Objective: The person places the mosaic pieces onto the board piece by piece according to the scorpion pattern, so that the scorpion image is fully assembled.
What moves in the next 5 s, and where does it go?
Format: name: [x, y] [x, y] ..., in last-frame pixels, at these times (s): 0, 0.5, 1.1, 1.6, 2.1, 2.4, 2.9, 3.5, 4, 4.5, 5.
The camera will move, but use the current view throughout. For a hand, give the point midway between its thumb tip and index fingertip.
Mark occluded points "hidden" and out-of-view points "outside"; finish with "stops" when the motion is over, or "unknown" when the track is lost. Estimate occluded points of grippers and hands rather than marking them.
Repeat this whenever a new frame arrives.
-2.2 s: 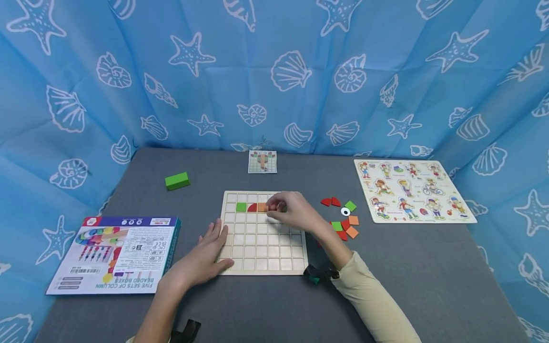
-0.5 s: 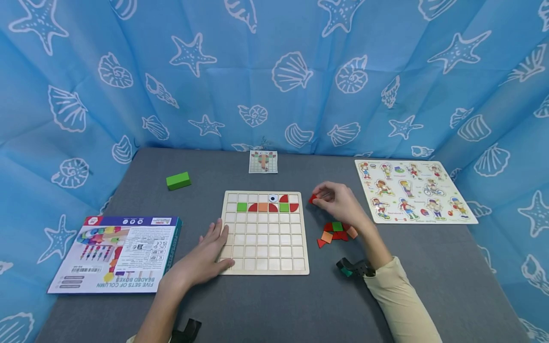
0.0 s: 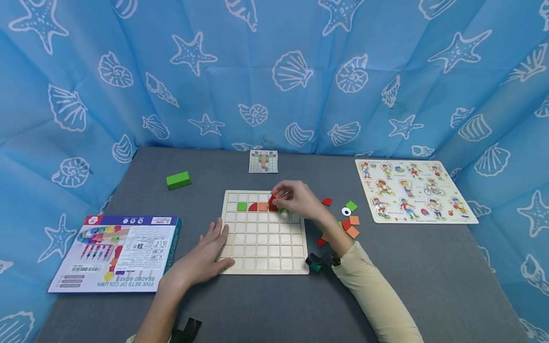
red quarter-circle tile: [273, 200] [246, 194] [241, 197] stops
red quarter-circle tile: [327, 202] [327, 202] [327, 202] [327, 202] [328, 202] [328, 202] [327, 203] [302, 202] [265, 204] [235, 203] [231, 205]
right hand: [278, 198] [250, 192] [246, 197] [271, 196] [320, 202] [333, 204] [331, 205] [307, 203] [269, 205] [240, 202] [236, 204]

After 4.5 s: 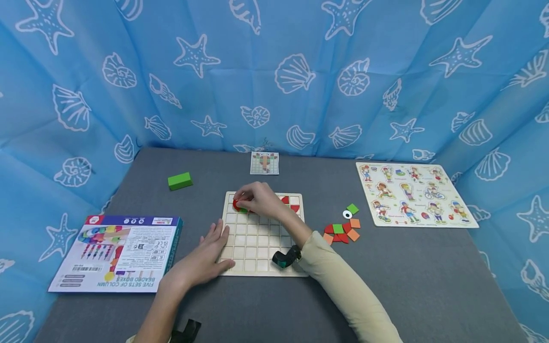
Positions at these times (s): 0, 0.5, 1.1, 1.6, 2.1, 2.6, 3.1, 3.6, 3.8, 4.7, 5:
green square tile: [353, 209] [353, 209] [353, 209] [353, 209] [353, 209] [353, 209] [353, 208] [347, 206] [330, 209] [262, 218] [254, 218]
right hand: [241, 203] [237, 205] [236, 208] [262, 209] [311, 211] [354, 207] [358, 210] [354, 207] [339, 209] [269, 219] [261, 220]

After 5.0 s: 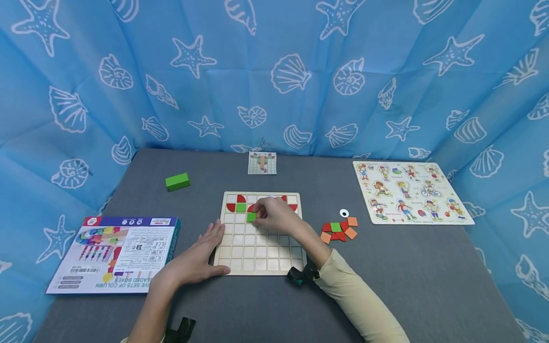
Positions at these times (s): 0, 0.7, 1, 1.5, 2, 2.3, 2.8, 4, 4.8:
green square tile: [335, 227] [335, 227] [335, 227] [335, 226] [335, 226] [338, 227] [309, 221] [272, 217] [272, 218]
right hand: [259, 219] [269, 221] [293, 221] [335, 223] [338, 227] [338, 228] [316, 220] [281, 219] [336, 213]

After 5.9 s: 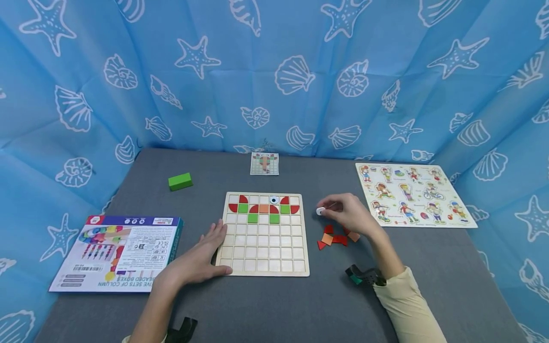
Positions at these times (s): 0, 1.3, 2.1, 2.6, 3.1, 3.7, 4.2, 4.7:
round white eye tile: [321, 211] [254, 199] stops
red quarter-circle tile: [329, 230] [329, 230] [329, 230] [329, 229] [328, 229] [319, 224] [289, 230] [275, 230]
right hand: [325, 210] [258, 197] [268, 201] [303, 216] [333, 228] [323, 227] [293, 233] [279, 232]

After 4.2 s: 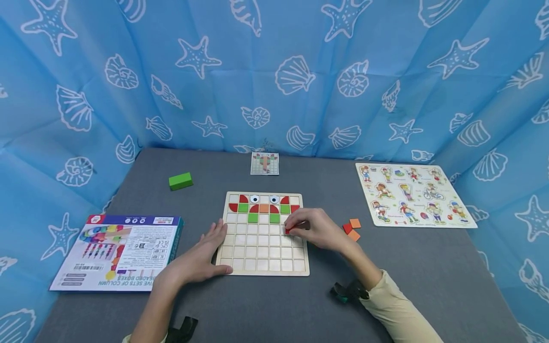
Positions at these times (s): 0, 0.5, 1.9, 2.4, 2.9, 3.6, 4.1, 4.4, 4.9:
red quarter-circle tile: [289, 230] [275, 230] stops
red quarter-circle tile: [347, 228] [347, 228] hidden [347, 228] [340, 227] [287, 231] [259, 230] [254, 227] [252, 227]
right hand: [293, 232] [279, 232] [344, 231] [351, 230] [342, 228] [293, 234] [265, 235] [258, 231] [257, 229]

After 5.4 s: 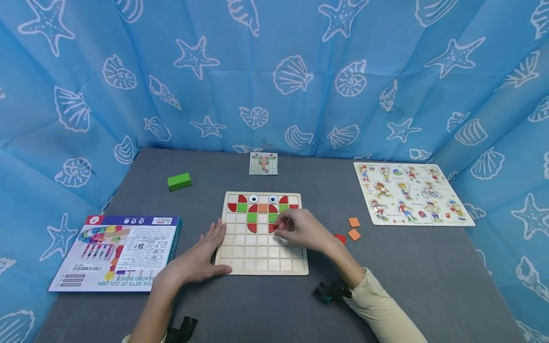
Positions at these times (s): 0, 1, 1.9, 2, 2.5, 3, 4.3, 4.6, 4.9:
orange square tile: [326, 237] [326, 237] [292, 224] [285, 223] [265, 217] stops
right hand: [281, 232] [329, 238] [299, 224] [292, 224] [271, 219] [270, 220] [353, 220] stops

